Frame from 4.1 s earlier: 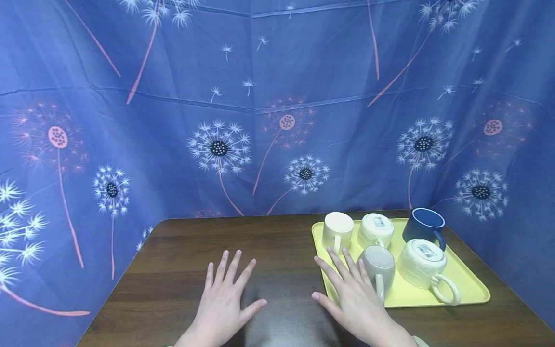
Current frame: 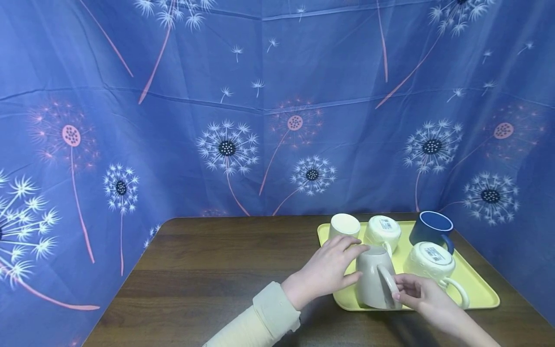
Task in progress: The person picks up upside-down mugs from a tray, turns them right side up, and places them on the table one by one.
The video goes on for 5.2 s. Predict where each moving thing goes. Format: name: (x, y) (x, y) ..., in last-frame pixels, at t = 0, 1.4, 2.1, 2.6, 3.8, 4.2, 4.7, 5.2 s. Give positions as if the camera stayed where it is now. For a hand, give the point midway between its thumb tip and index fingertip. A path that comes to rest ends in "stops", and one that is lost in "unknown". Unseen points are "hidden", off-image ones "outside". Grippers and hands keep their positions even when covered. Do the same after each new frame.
gray mug: (377, 278) (373, 292) (363, 294) (357, 293) (338, 281) stops
left hand: (372, 263) (380, 271) (366, 269) (352, 268) (327, 262) (324, 263) (323, 268) (320, 271)
right hand: (398, 291) (392, 283) (379, 281) (368, 276) (346, 265) (349, 265) (346, 263) (340, 260)

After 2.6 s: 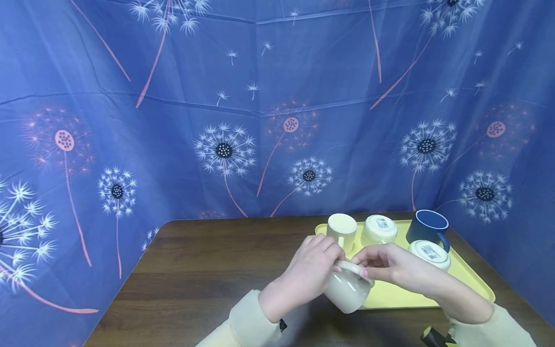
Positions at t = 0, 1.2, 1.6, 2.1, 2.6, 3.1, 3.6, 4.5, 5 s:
gray mug: (348, 287) (329, 278) (328, 279) (328, 279) (328, 281) (332, 284) (334, 289) (334, 291) (328, 287)
left hand: (348, 266) (323, 260) (320, 261) (319, 266) (316, 270) (315, 271) (320, 275) (326, 285) (322, 284)
right hand: (363, 273) (342, 263) (345, 264) (342, 261) (336, 258) (333, 262) (331, 267) (327, 274) (323, 271)

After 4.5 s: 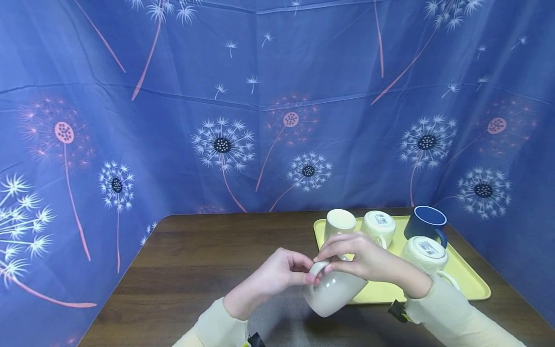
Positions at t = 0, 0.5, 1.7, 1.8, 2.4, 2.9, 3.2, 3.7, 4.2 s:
gray mug: (333, 288) (327, 284) (300, 235) (298, 233) (285, 216) (281, 210) (279, 210) (274, 213) (275, 214)
left hand: (325, 281) (321, 280) (296, 246) (295, 243) (286, 228) stops
right hand: (326, 271) (322, 268) (367, 238) (374, 237) (411, 235) (444, 243) (454, 250) (461, 263) (461, 279)

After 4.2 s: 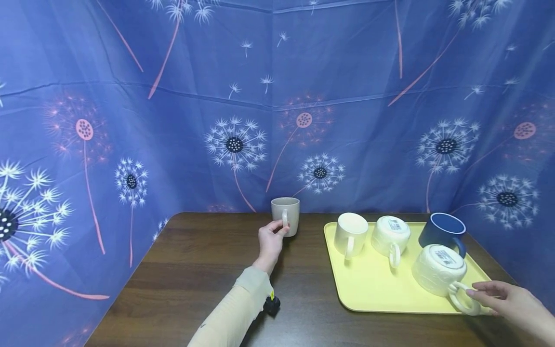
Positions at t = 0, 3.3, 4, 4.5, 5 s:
large white embossed mug: (440, 270) hidden (439, 276) (438, 274) (423, 274)
left hand: (295, 225) (289, 252) (293, 251) (296, 250) (303, 247)

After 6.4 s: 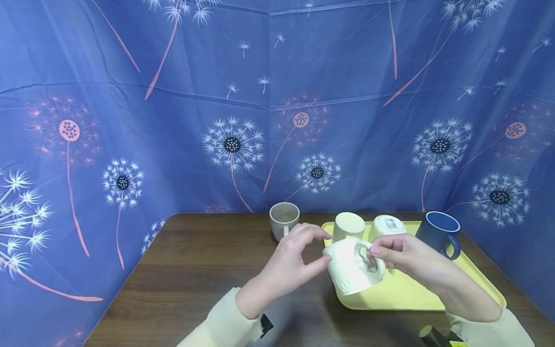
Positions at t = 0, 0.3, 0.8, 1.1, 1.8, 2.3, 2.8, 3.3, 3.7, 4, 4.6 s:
large white embossed mug: (352, 266) (343, 275) (334, 286) (331, 287) (333, 290) (325, 287) (321, 285) (323, 287) (330, 290) (338, 293) (340, 295)
left hand: (336, 251) (340, 254) (344, 261) (343, 261) (341, 261) (329, 258) (319, 254) (316, 260) (318, 267) (320, 274) (316, 267)
right hand: (378, 258) (368, 266) (355, 270) (351, 269) (353, 266) (352, 263) (342, 259) (339, 261) (341, 262) (343, 262) (340, 266)

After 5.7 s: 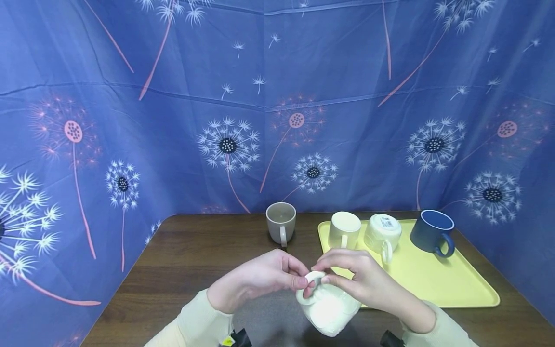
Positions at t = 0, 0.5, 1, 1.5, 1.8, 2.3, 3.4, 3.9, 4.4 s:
large white embossed mug: (330, 306) (331, 304) (327, 285) (312, 265) (300, 251) (279, 230) (246, 207) (243, 207) (242, 214)
left hand: (316, 289) (315, 294) (307, 288) (290, 276) (280, 266) (264, 249) (244, 228) stops
right hand: (324, 279) (322, 279) (341, 251) (351, 242) (353, 244) (353, 246) (348, 255) stops

